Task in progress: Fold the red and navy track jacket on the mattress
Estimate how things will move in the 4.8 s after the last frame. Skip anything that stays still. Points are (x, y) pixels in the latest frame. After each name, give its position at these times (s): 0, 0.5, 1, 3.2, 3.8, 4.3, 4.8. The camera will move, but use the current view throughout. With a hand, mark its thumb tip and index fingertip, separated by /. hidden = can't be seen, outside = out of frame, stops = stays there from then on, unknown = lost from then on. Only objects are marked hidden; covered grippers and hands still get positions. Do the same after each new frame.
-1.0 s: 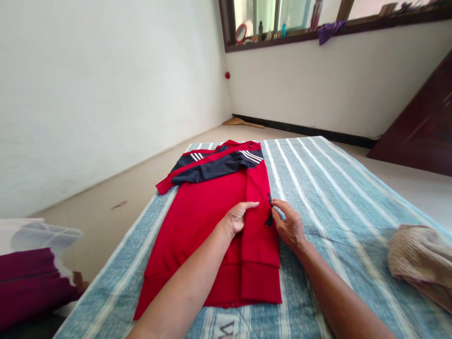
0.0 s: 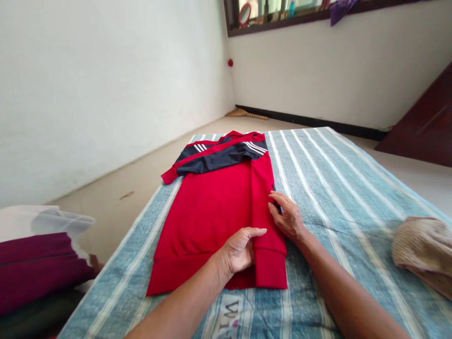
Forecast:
red and navy track jacket: (220, 202) (222, 201) (222, 202) (215, 205) (216, 190) stops
left hand: (267, 234)/(274, 230) (273, 245)/(273, 237) (277, 260)/(274, 245) unknown
right hand: (271, 205)/(266, 198) (270, 206)/(265, 200) (268, 209)/(263, 203) (242, 256)/(236, 233) (259, 167)/(252, 165) (258, 165)/(259, 161) (264, 164)/(268, 167)

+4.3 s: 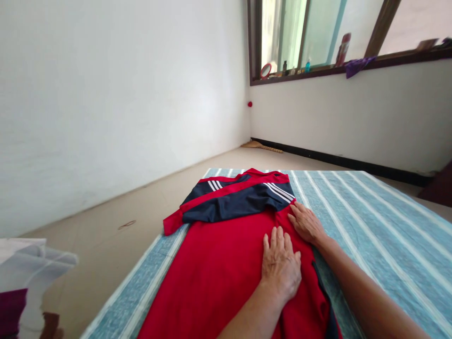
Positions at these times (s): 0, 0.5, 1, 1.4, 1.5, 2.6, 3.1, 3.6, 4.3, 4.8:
left hand: (301, 251)/(289, 233) (302, 251)/(291, 234) (303, 251)/(293, 234) (303, 251)/(293, 235) (303, 251)/(293, 235) (299, 229)/(294, 226) (297, 227)/(291, 214) (299, 227)/(291, 214) unknown
right hand: (289, 214)/(289, 207) (297, 213)/(301, 218) (299, 211)/(301, 220) (295, 212)/(300, 223) (293, 213)/(299, 222) (297, 209)/(298, 217) (296, 198)/(297, 206) (294, 195)/(295, 200) (293, 192)/(296, 196) (289, 193)/(294, 195)

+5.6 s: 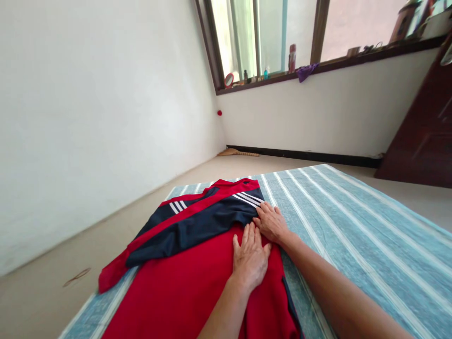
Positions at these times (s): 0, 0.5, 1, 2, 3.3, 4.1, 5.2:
red and navy track jacket: (203, 266) (208, 270) (209, 271) (210, 283) (199, 324) (202, 338) outside
left hand: (268, 242)/(258, 227) (265, 245)/(258, 230) (280, 278)/(268, 253) (287, 296)/(274, 267) outside outside/(288, 335) outside/(270, 327)
right hand: (255, 218)/(254, 211) (255, 217)/(256, 213) (255, 218)/(257, 215) (243, 229)/(247, 216) (286, 283)/(275, 276) (286, 279)/(278, 277) outside

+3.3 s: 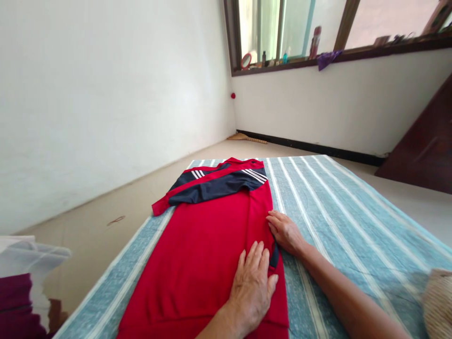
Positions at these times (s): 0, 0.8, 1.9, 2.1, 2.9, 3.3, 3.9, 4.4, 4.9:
red and navy track jacket: (215, 234) (220, 236) (208, 239) (206, 238) (204, 243) (204, 242) (211, 238) (219, 231) (218, 225)
left hand: (272, 276)/(269, 252) (272, 244)/(267, 239) (260, 240)/(258, 234) (259, 240)/(257, 234) (258, 240)/(260, 235) (262, 248)/(265, 241) (264, 250)/(266, 246) (265, 279)/(261, 271) unknown
right hand: (271, 222)/(264, 220) (271, 220)/(266, 220) (280, 248)/(280, 255) (279, 246)/(278, 253) (284, 249)/(278, 261) (271, 242)/(272, 243) (273, 234)/(267, 231) (271, 213)/(264, 214) (276, 222)/(264, 220)

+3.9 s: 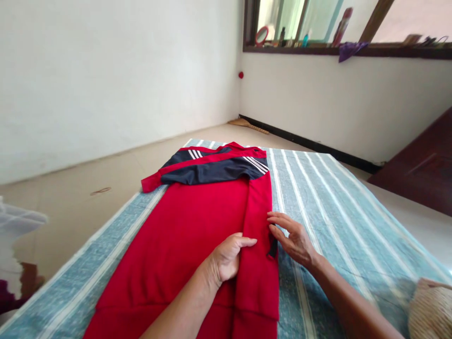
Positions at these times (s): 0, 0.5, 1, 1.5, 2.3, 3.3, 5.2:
red and navy track jacket: (205, 224) (214, 218) (213, 212) (215, 210) (215, 207) (215, 207) hidden
left hand: (259, 243)/(262, 239) (260, 272)/(255, 264) unknown
right hand: (271, 227)/(264, 223) (271, 206)/(262, 206) (273, 214)/(260, 211) (269, 216)/(259, 212) (264, 215)/(259, 213) (260, 221)/(256, 215) (248, 231)/(246, 216)

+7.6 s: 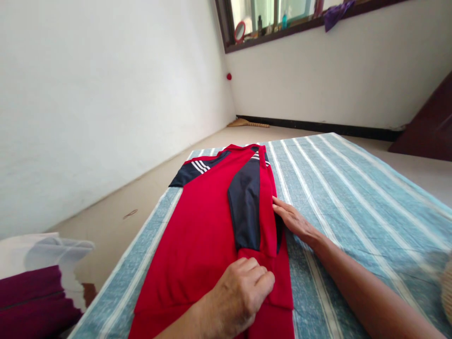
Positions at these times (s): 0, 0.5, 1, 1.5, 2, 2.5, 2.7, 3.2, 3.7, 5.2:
red and navy track jacket: (220, 226) (220, 227) (220, 226) (221, 225) (220, 226) (217, 224) (216, 222) (216, 199) (219, 188) (221, 180)
left hand: (266, 286)/(269, 293) (254, 274)/(266, 280) (258, 281)/(263, 297) (267, 243)/(272, 243) (280, 245)/(275, 222) (281, 246)/(279, 222) (280, 245)/(276, 222) (257, 171)/(260, 173) (263, 152)/(263, 149) unknown
right hand: (270, 204)/(262, 197) (279, 214)/(267, 196) (277, 218)/(264, 202) (280, 219)/(272, 217) (276, 217)/(272, 219) (259, 207)/(253, 200) (248, 202)/(247, 190) (243, 203)/(245, 189) (240, 201)/(244, 190) (241, 199)/(245, 188)

